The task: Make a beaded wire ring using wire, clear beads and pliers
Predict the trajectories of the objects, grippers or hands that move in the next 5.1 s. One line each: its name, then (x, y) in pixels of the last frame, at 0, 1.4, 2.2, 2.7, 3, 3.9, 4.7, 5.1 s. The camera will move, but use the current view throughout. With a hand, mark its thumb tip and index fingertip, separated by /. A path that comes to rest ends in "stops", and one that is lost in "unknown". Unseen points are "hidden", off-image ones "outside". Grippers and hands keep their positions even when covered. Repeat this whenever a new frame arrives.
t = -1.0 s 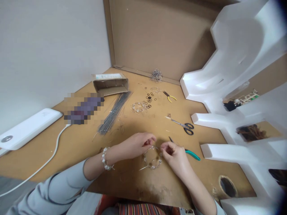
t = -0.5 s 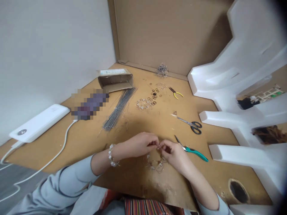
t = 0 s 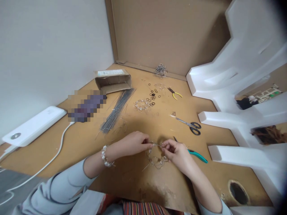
beaded wire ring: (157, 156) (163, 152) (162, 151) (162, 154) (161, 155) (161, 153) (165, 151) (165, 151)
left hand: (153, 145)/(146, 148) (153, 151)/(152, 150) (158, 146)/(154, 145) (158, 147)/(155, 143) (157, 145)/(155, 143) (156, 149)/(165, 145) (159, 146)/(156, 146) (156, 151)/(157, 151)
right hand: (163, 149)/(162, 149) (169, 142)/(165, 141) (170, 142)/(164, 140) (168, 144)/(162, 141) (166, 143)/(162, 142) (162, 149)/(160, 142) (167, 143)/(164, 142) (167, 143)/(164, 143)

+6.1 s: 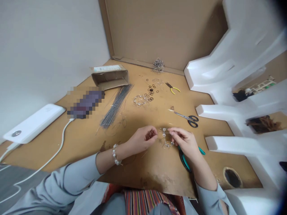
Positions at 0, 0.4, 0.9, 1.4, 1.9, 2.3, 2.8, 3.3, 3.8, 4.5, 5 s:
beaded wire ring: (166, 138) (166, 137) (164, 137) (162, 137) (160, 138) (164, 140) (166, 141) (165, 140) (165, 138) (161, 133) (163, 131)
left hand: (156, 137)/(156, 137) (158, 138)/(157, 137) (160, 142)/(155, 140) (158, 133)/(155, 136) (156, 132)/(153, 133) (154, 135)/(154, 135) (155, 141)/(156, 143) (153, 140)/(158, 142) (162, 140)/(155, 140) (156, 139)/(155, 136) (155, 137)/(154, 134)
right hand: (171, 132)/(167, 132) (170, 133)/(167, 131) (169, 134)/(165, 132) (168, 136)/(163, 134) (166, 137)/(161, 135) (167, 132)/(166, 132) (167, 133)/(165, 133) (170, 134)/(166, 132) (171, 135)/(167, 132) (167, 137)/(167, 126) (169, 139)/(169, 126)

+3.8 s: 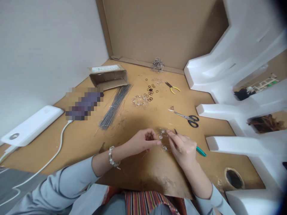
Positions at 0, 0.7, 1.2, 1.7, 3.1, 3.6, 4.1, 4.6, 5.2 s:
beaded wire ring: (165, 139) (161, 134) (162, 132) (162, 131) (159, 138) (156, 139) (156, 135) (161, 134) (162, 131)
left hand: (161, 141)/(155, 141) (155, 140)/(154, 137) (154, 138)/(154, 135) (154, 137)/(154, 133) (158, 137)/(157, 138) (155, 134)/(157, 134) (153, 126)/(153, 127) (155, 130)/(154, 131) (157, 134)/(156, 132)
right hand: (170, 136)/(166, 132) (167, 138)/(166, 126) (168, 140)/(168, 127) (167, 138)/(166, 136) (165, 138)/(164, 126) (163, 139)/(161, 129) (160, 139)/(162, 139) (168, 133)/(169, 136) (171, 131)/(168, 133)

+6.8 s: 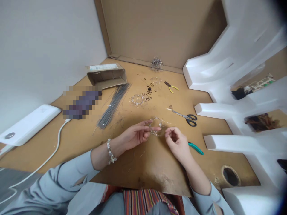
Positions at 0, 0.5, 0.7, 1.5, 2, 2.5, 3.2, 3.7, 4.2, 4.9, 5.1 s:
beaded wire ring: (157, 127) (156, 127) (157, 127) (157, 129) (156, 128) (157, 128) (165, 123) (158, 126) stops
left hand: (151, 128)/(153, 122) (151, 130)/(154, 123) (152, 130)/(155, 123) (153, 131)/(157, 124) (150, 128)/(156, 123) (151, 130)/(157, 123) (151, 133)/(159, 123) (152, 131)/(149, 126) (150, 128)/(148, 127) stops
right hand: (166, 135)/(166, 133) (163, 134)/(163, 138) (165, 135)/(164, 138) (164, 139)/(164, 143) (161, 137)/(159, 139) (161, 134)/(161, 137) (170, 129)/(169, 131) (164, 135)/(163, 137) (169, 132)/(166, 133) (166, 134)/(165, 137) (166, 136)/(165, 138)

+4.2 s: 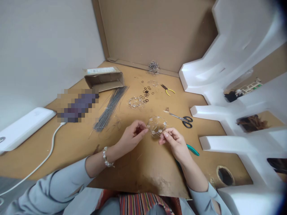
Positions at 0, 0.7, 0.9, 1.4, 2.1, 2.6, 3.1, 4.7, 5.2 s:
beaded wire ring: (157, 127) (158, 126) (157, 128) (155, 132) (156, 131) (153, 130) (149, 136) stops
teal-handled pliers: (189, 148) (189, 148) (189, 148) (189, 148) (189, 148) (189, 148) (189, 148) (189, 148) (180, 157)
short thin wire piece: hidden hidden hidden hidden hidden hidden hidden (111, 120) (122, 131)
left hand: (147, 130)/(145, 130) (147, 128)/(144, 129) (147, 128)/(144, 129) (140, 121)/(145, 117) (143, 123)/(147, 118) (145, 123)/(145, 121) (146, 128)/(145, 124) (109, 122)/(111, 125) (121, 132)/(122, 133)
right hand: (165, 133)/(163, 135) (163, 136)/(162, 138) (163, 138)/(162, 140) (165, 139)/(164, 142) (167, 136)/(167, 139) (162, 137)/(162, 139) (158, 139)/(157, 140) (183, 134)/(184, 137) (175, 161)/(182, 147)

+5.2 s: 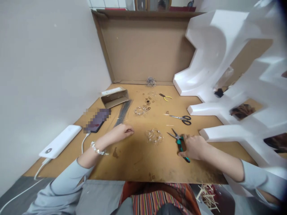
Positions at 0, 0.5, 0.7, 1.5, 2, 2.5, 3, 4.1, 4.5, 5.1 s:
teal-handled pliers: (179, 142) (182, 146) (181, 147) (180, 140) stops
short thin wire piece: (134, 132) (142, 131) (169, 127) (173, 117) (164, 102) (165, 101) (163, 103) (158, 108) stops
left hand: (133, 132)/(134, 134) (142, 131)/(143, 133) (167, 128)/(166, 131) (173, 120)/(172, 120) (130, 112)/(131, 113) (128, 115)/(128, 115) (126, 111)/(129, 109) (129, 114)/(126, 115) (130, 119)/(126, 121) (127, 122)/(127, 124)
right hand: (180, 152)/(185, 141) (186, 155)/(184, 144) (185, 160)/(184, 148) (172, 121)/(169, 122) (162, 108)/(161, 108) (162, 109)/(162, 109) (161, 111)/(161, 111) (159, 115)/(159, 115) stops

